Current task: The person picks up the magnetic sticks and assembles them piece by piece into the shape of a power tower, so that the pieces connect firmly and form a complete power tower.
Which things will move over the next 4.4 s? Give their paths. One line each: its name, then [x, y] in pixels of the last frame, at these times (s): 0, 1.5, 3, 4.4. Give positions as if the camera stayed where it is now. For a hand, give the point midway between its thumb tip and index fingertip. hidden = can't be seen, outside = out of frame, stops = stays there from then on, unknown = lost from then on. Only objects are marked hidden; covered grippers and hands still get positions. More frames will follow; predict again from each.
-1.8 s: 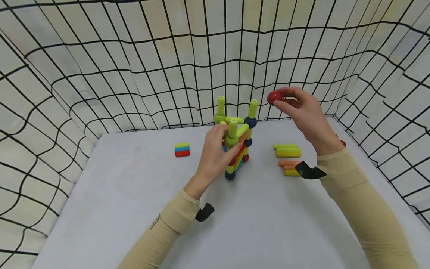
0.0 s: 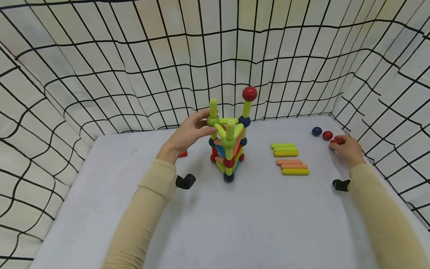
magnetic stick tower: [228, 142] [252, 140] stops
red magnetic ball: [249, 93] [239, 86] [235, 91] [222, 103]
red magnetic ball: [335, 142] [273, 100] [275, 99] [258, 93]
red magnetic ball: [327, 135] hidden [326, 135] [259, 114]
left hand: [209, 120] [239, 129] [242, 144] [249, 138]
right hand: [323, 141] [264, 99] [316, 134] [251, 113]

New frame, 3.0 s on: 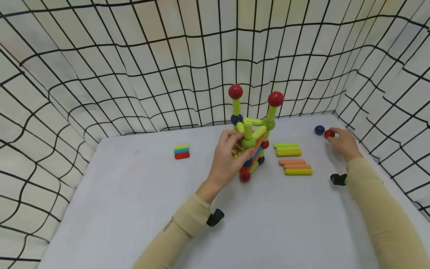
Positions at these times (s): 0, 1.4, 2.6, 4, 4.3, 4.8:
magnetic stick tower: [253, 142] [254, 139] [250, 141] [243, 141] stops
red magnetic ball: [235, 92] [222, 104] stops
red magnetic ball: [275, 99] [258, 93] stops
red magnetic ball: [329, 134] [260, 114] stops
long yellow magnetic stick: [298, 172] [298, 172] [298, 172] [295, 172] [291, 172] [272, 124]
left hand: [243, 144] [250, 138] [179, 156] [222, 128] stops
right hand: [319, 133] [251, 113] [249, 160] [287, 173] [284, 171] [263, 122]

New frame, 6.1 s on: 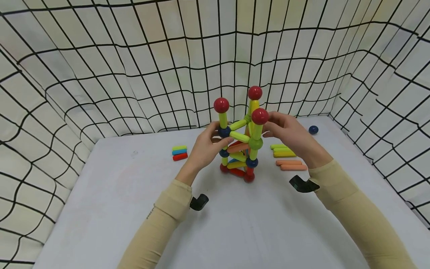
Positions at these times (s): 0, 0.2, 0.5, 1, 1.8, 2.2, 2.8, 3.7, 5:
magnetic stick tower: [241, 141] [240, 142] [237, 136] [235, 133] [236, 136] [235, 136] [234, 137] [234, 133] [238, 136]
red magnetic ball: [221, 105] [220, 107] [215, 107] [224, 108] [230, 112] [230, 112] [230, 112] [258, 100] [258, 97]
red magnetic ball: [255, 93] [252, 92] [232, 86] [220, 85] [218, 89] [218, 89] [218, 89] [216, 101] [227, 111]
red magnetic ball: [260, 116] [260, 115] [255, 102] [252, 93] [253, 93] [253, 93] [253, 93] [235, 84] [223, 88]
long yellow magnetic stick: [255, 105] [253, 106] [242, 107] [234, 102] [232, 101] [232, 101] [232, 101] [228, 108] hidden
long orange magnetic stick: [294, 167] [294, 167] [294, 167] [289, 169] [253, 121] [245, 116] [243, 114] [243, 105] [236, 103]
long orange magnetic stick: [289, 162] [289, 162] [289, 162] [289, 162] [289, 162] [289, 162] [289, 162] [289, 162] [278, 160]
left hand: [222, 131] [221, 132] [218, 130] [220, 131] [226, 134] [225, 134] [209, 126] [212, 123] [222, 133]
right hand: [251, 123] [254, 140] [268, 152] [284, 168] [244, 122] [235, 117] [233, 126] [245, 129] [269, 161]

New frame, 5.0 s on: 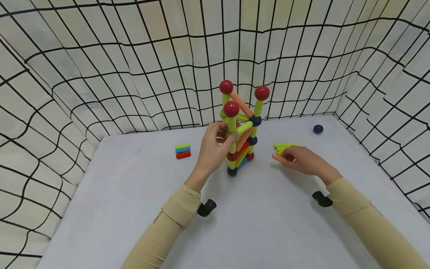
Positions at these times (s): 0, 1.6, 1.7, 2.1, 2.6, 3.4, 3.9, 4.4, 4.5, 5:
red magnetic ball: [262, 93] [262, 93] [262, 93] [262, 93] [262, 93] [262, 93] [262, 93] [262, 93] [262, 93] [257, 107]
red magnetic ball: [231, 109] [231, 109] [231, 109] [231, 109] [231, 109] [231, 109] [231, 109] [231, 109] [231, 109] [217, 102]
red magnetic ball: [226, 87] [226, 87] [226, 87] [226, 87] [226, 87] [226, 87] [226, 87] [226, 87] [226, 87] [240, 85]
long orange magnetic stick: [282, 159] [246, 116] [246, 116] [246, 116] [246, 116] [246, 116] [246, 116] [246, 116] [246, 116] [237, 119]
short red magnetic stick: [183, 155] [183, 155] [184, 155] [185, 154] [192, 159] [220, 99] [226, 96] [226, 96] [226, 96] [229, 93]
left hand: [225, 132] [204, 137] [193, 144] [174, 158] [185, 160] [214, 100] [217, 98] [216, 125] [219, 130] [208, 129]
right hand: [272, 160] [246, 120] [251, 122] [246, 129] [248, 119] [246, 121] [246, 121] [246, 121] [246, 121] [245, 131]

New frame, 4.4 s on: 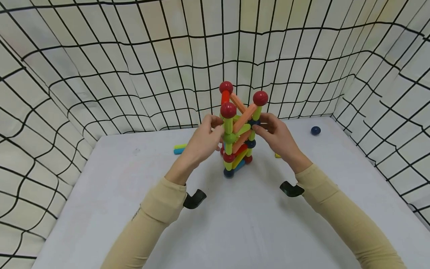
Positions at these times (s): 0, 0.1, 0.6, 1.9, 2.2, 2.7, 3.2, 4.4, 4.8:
magnetic stick tower: [237, 137] [237, 137] [234, 134] [231, 140] [232, 140] [231, 139] [232, 139] [228, 134] [229, 136]
red magnetic ball: [260, 98] [260, 98] [256, 107] [228, 119] [228, 119] [228, 119] [228, 119] [208, 100] [214, 91]
red magnetic ball: [228, 111] [228, 111] [217, 102] [215, 95] [215, 95] [215, 95] [215, 95] [234, 86] [249, 97]
red magnetic ball: [226, 87] [226, 87] [239, 86] [252, 98] [252, 98] [252, 98] [252, 98] [246, 107] [223, 114]
long yellow magnetic stick: hidden hidden [230, 110] [230, 107] [230, 107] [230, 107] [230, 107] hidden [236, 121]
long orange magnetic stick: [239, 103] [239, 103] [244, 102] [242, 121] [242, 121] [242, 121] [242, 121] [227, 118] hidden
long orange magnetic stick: [245, 118] [245, 118] [236, 120] hidden hidden hidden hidden [223, 108] [225, 103]
short red magnetic stick: [225, 97] [225, 97] [229, 93] [234, 96] [234, 96] [234, 96] [234, 96] [241, 95] [238, 107]
short blue magnetic stick: [179, 151] [179, 151] [179, 151] [194, 156] [209, 123] [219, 105] [222, 104] [223, 93] [231, 95]
left hand: [215, 125] [218, 131] [207, 129] [186, 156] [203, 125] [212, 107] [215, 107] [201, 127] [199, 119]
right hand: [246, 122] [245, 122] [244, 132] [241, 127] [241, 127] [240, 128] [241, 128] [240, 136] [232, 142]

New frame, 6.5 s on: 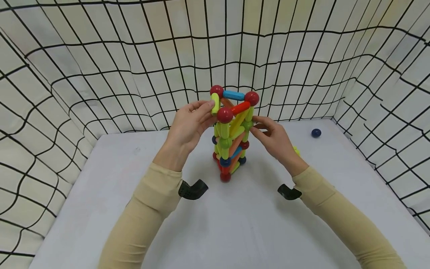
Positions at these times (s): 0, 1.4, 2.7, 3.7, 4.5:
magnetic stick tower: [231, 137] [231, 137] [234, 138] [239, 138] [240, 138]
short lime-green magnetic stick: [215, 103] [220, 102] [226, 101] stops
long yellow magnetic stick: hidden hidden [275, 152] [254, 81] [254, 81]
left hand: [203, 102] [206, 103] [217, 131] [221, 130] [222, 135]
right hand: [243, 124] [243, 124] [270, 151] [246, 77] [273, 138]

